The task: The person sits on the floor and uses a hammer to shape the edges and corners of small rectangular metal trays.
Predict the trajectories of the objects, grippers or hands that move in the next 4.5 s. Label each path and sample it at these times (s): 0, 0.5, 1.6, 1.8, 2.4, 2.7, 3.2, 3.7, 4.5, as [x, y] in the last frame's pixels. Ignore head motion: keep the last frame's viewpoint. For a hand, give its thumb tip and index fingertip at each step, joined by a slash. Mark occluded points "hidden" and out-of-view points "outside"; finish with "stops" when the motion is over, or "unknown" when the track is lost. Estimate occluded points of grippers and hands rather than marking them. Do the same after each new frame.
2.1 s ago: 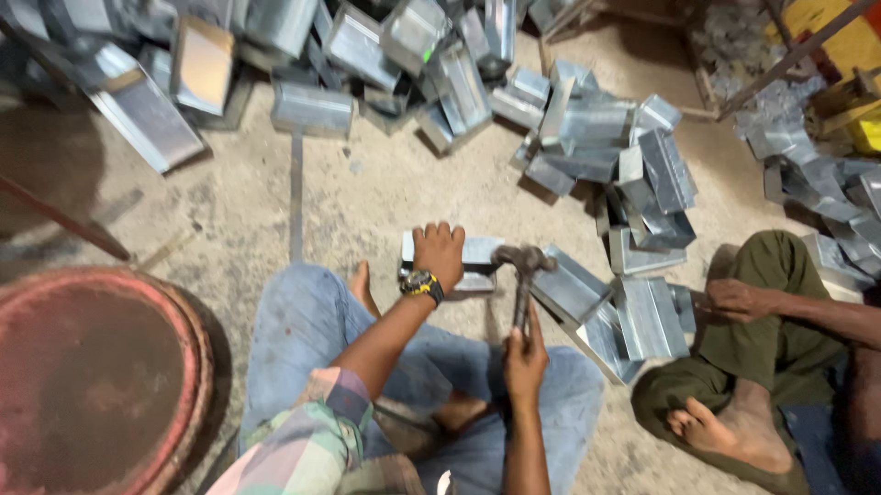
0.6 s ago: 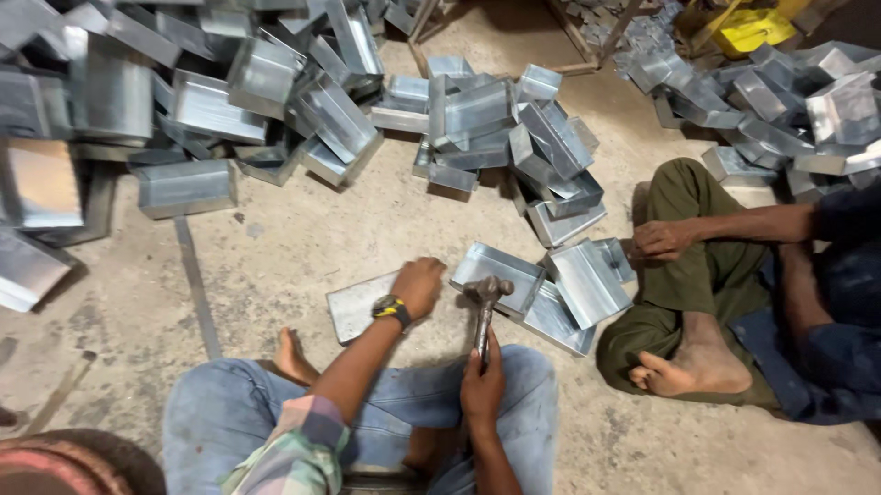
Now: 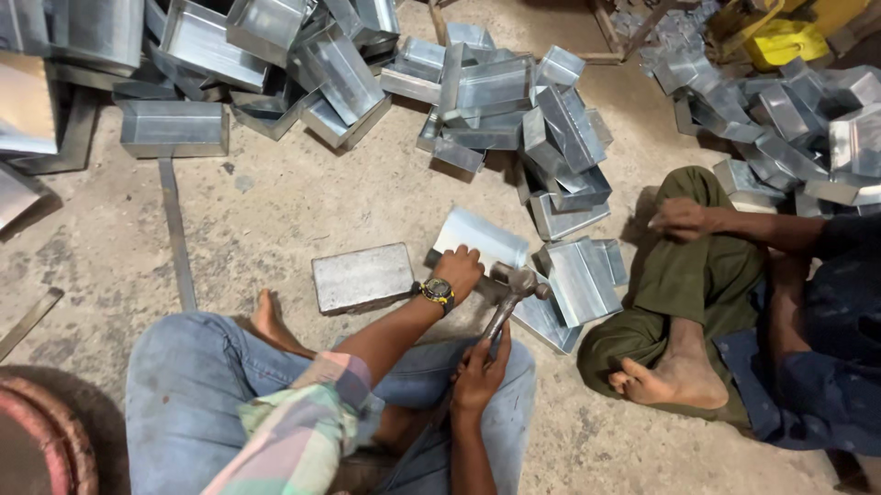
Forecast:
ball-peen hammer: [507, 305] [476, 297] [485, 284] [524, 300] [493, 266] [439, 277] [474, 288] [485, 272] [420, 278]
small rectangular metal tray: [479, 245] [358, 273] [362, 269] [361, 280] [368, 283] [367, 282] [383, 277] [369, 247] [365, 287]
left hand: [473, 275]/[472, 274] [379, 314]/[375, 298] [370, 282]/[348, 230] [371, 298]/[348, 245] [376, 298]/[355, 246] [377, 295]/[356, 244] [375, 288]/[377, 252] [379, 261]/[353, 211] [383, 302]/[357, 246]
right hand: [485, 339]/[504, 321] [460, 343]/[480, 316] [462, 341]/[488, 309] [470, 362]/[501, 343] [468, 334]/[491, 305] [445, 324]/[450, 294] [470, 335]/[484, 309] [461, 324]/[478, 298] [429, 322]/[431, 292]

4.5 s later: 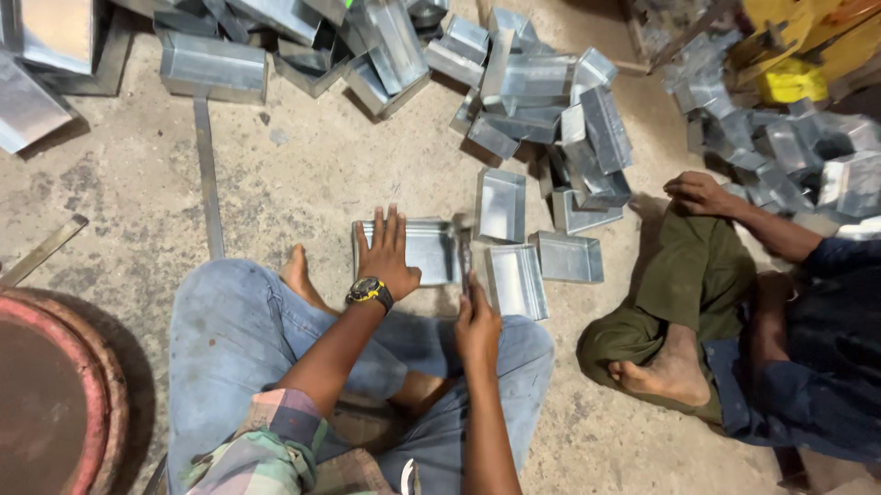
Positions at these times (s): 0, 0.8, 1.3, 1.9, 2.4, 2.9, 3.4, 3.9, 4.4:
ball-peen hammer: [464, 252] [676, 309] [515, 259] [501, 278] [580, 261] [508, 261] [527, 273] [515, 278] [498, 267]
small rectangular metal tray: [405, 253] [405, 237] [404, 239] [402, 243] [453, 241] [461, 234] [412, 243] [418, 246] [448, 240]
left hand: [417, 270]/[399, 213] [411, 250]/[407, 227] [408, 245]/[407, 228] [407, 249]/[406, 229] [414, 263]/[407, 236] [412, 258]/[407, 241] [407, 240]/[410, 228] [370, 250]/[351, 216] [387, 258]/[382, 234]
right hand: [466, 295]/[473, 267] [601, 351]/[645, 322] [510, 311]/[524, 286] [489, 320]/[501, 295] [553, 336]/[576, 291] [496, 324]/[514, 290] [519, 325]/[533, 297] [507, 332]/[521, 301] [466, 313]/[484, 289]

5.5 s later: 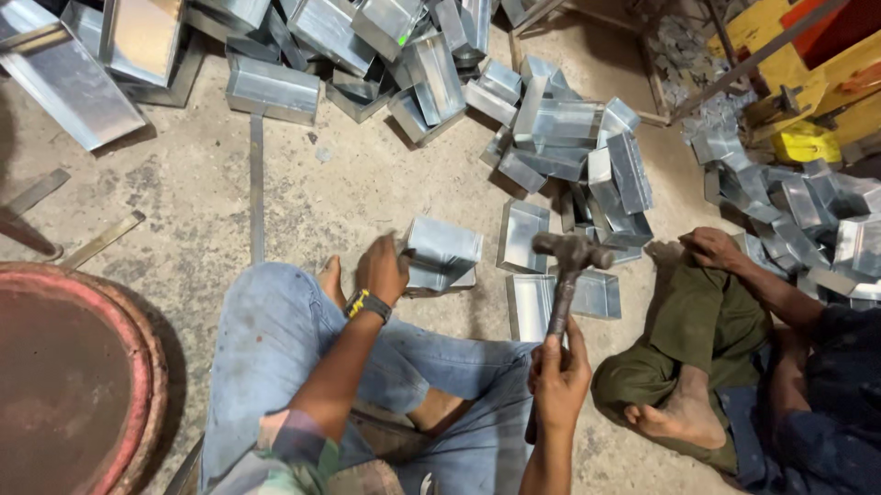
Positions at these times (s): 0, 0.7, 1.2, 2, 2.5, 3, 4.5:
ball-peen hammer: [564, 289] [603, 304] [535, 293] [559, 313] [602, 322] [501, 289] [509, 312]
left hand: [404, 255]/[399, 225] [429, 257]/[435, 247] [427, 260]/[434, 249] [429, 262]/[434, 249] [387, 261]/[374, 235] [394, 274]/[389, 255] [399, 217]/[391, 221]
right hand: [550, 339]/[562, 314] [555, 310]/[549, 311] [514, 333]/[524, 311] [524, 353]/[542, 327] [559, 364]/[579, 340] [476, 327]/[495, 308] [499, 339]/[509, 325]

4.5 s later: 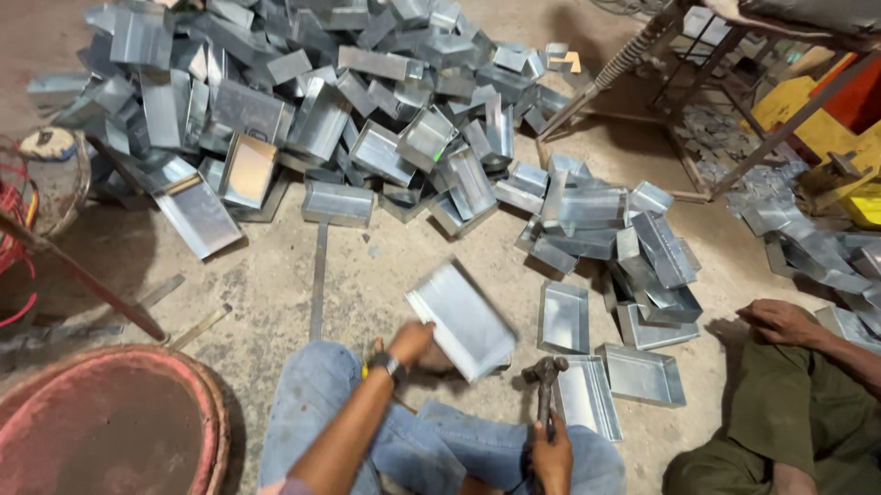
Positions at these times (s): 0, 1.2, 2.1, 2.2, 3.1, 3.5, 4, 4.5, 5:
ball-peen hammer: [545, 392] [544, 393] [590, 394] [594, 395] [603, 369] [549, 368] [531, 352] [522, 360] [526, 342]
small rectangular metal tray: [585, 397] [585, 397] [555, 385] [553, 367] [469, 328] [470, 326] [469, 333] [464, 337] [465, 356]
rectangular steel anvil block: [454, 360] [477, 346] [462, 347] stops
left hand: [431, 299]/[424, 304] [449, 318]/[437, 317] [560, 412]/[560, 411] [564, 403]/[562, 399] [475, 324]/[455, 289] [471, 325]/[459, 291] [466, 336]/[458, 298] [461, 339]/[455, 298] [458, 368]/[457, 320]
right hand: [536, 420]/[547, 406] [540, 423]/[551, 410] [577, 428]/[585, 408] [584, 439]/[593, 413] [569, 415]/[603, 392] [543, 414]/[560, 391] [531, 394]/[549, 369] [522, 404]/[534, 380] [522, 383]/[538, 355]

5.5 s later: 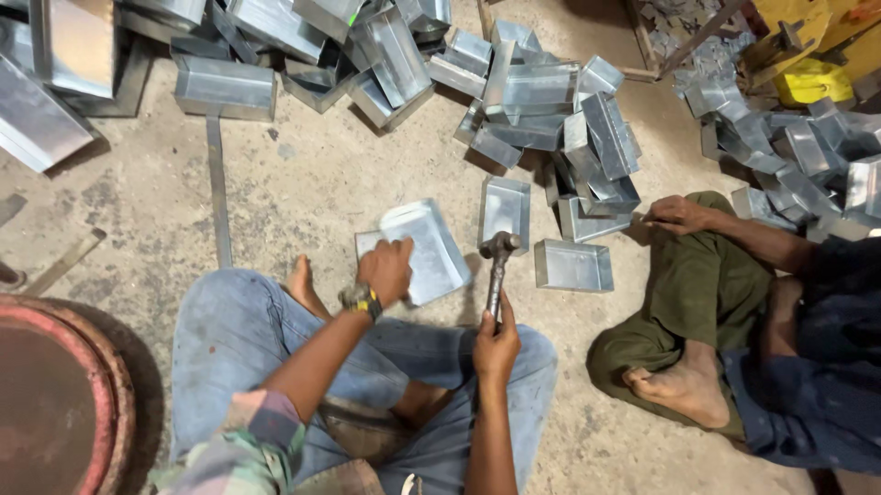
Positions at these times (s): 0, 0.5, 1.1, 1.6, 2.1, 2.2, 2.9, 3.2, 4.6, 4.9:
ball-peen hammer: [497, 275] [548, 270] [516, 262] [441, 258] [479, 260] [492, 264] [574, 269] [541, 250] [511, 263] [460, 255]
small rectangular metal tray: [424, 252] [411, 223] [410, 238] [410, 252] [407, 261] [405, 259] [407, 236] [406, 237] [419, 237] [416, 242]
left hand: [404, 266]/[405, 242] [430, 240]/[412, 191] [429, 257]/[414, 203] [428, 274]/[414, 224] [428, 282]/[412, 227] [424, 278]/[408, 228] [414, 248]/[413, 224] [409, 239]/[411, 220] [367, 253]/[358, 225] [370, 256]/[357, 226]
right hand: [489, 311]/[503, 288] [517, 324]/[547, 299] [503, 317]/[524, 288] [456, 310]/[466, 281] [477, 304]/[493, 278] [484, 304]/[497, 282] [542, 321]/[578, 294] [512, 290]/[520, 286] [479, 319]/[507, 292] [445, 306]/[465, 276]

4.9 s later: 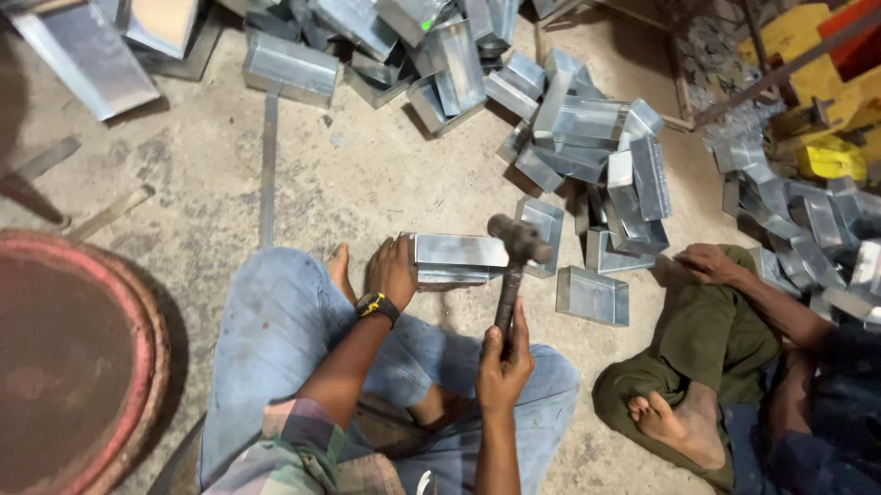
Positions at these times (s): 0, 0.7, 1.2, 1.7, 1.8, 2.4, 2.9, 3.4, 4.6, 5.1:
ball-peen hammer: [512, 278] [467, 270] [656, 295] [539, 272] [524, 270] [734, 362] [544, 297] [555, 309] [528, 326] [528, 316]
small rectangular metal tray: [460, 254] [463, 252] [462, 254] [464, 256] [462, 254] [440, 260] [445, 254] [444, 260] hidden hidden
rectangular steel anvil block: [443, 275] [443, 275] [443, 275] [443, 275] [443, 275] [443, 275] [443, 275] [443, 275] [443, 275] [462, 259]
left hand: [412, 261]/[404, 230] [412, 261]/[404, 230] [458, 236]/[459, 228] [455, 242]/[459, 231] [447, 247]/[454, 233] [435, 254]/[439, 245] [437, 251]/[442, 241] [434, 252]/[440, 243] outside [416, 227]/[403, 220]
right hand: [491, 325]/[514, 299] [460, 314]/[480, 287] [596, 353]/[641, 325] [525, 329]/[548, 294] [520, 328]/[541, 293] [643, 387]/[679, 373] [526, 352]/[547, 328] [524, 364]/[550, 340] [511, 349]/[527, 334] [509, 343]/[523, 327]

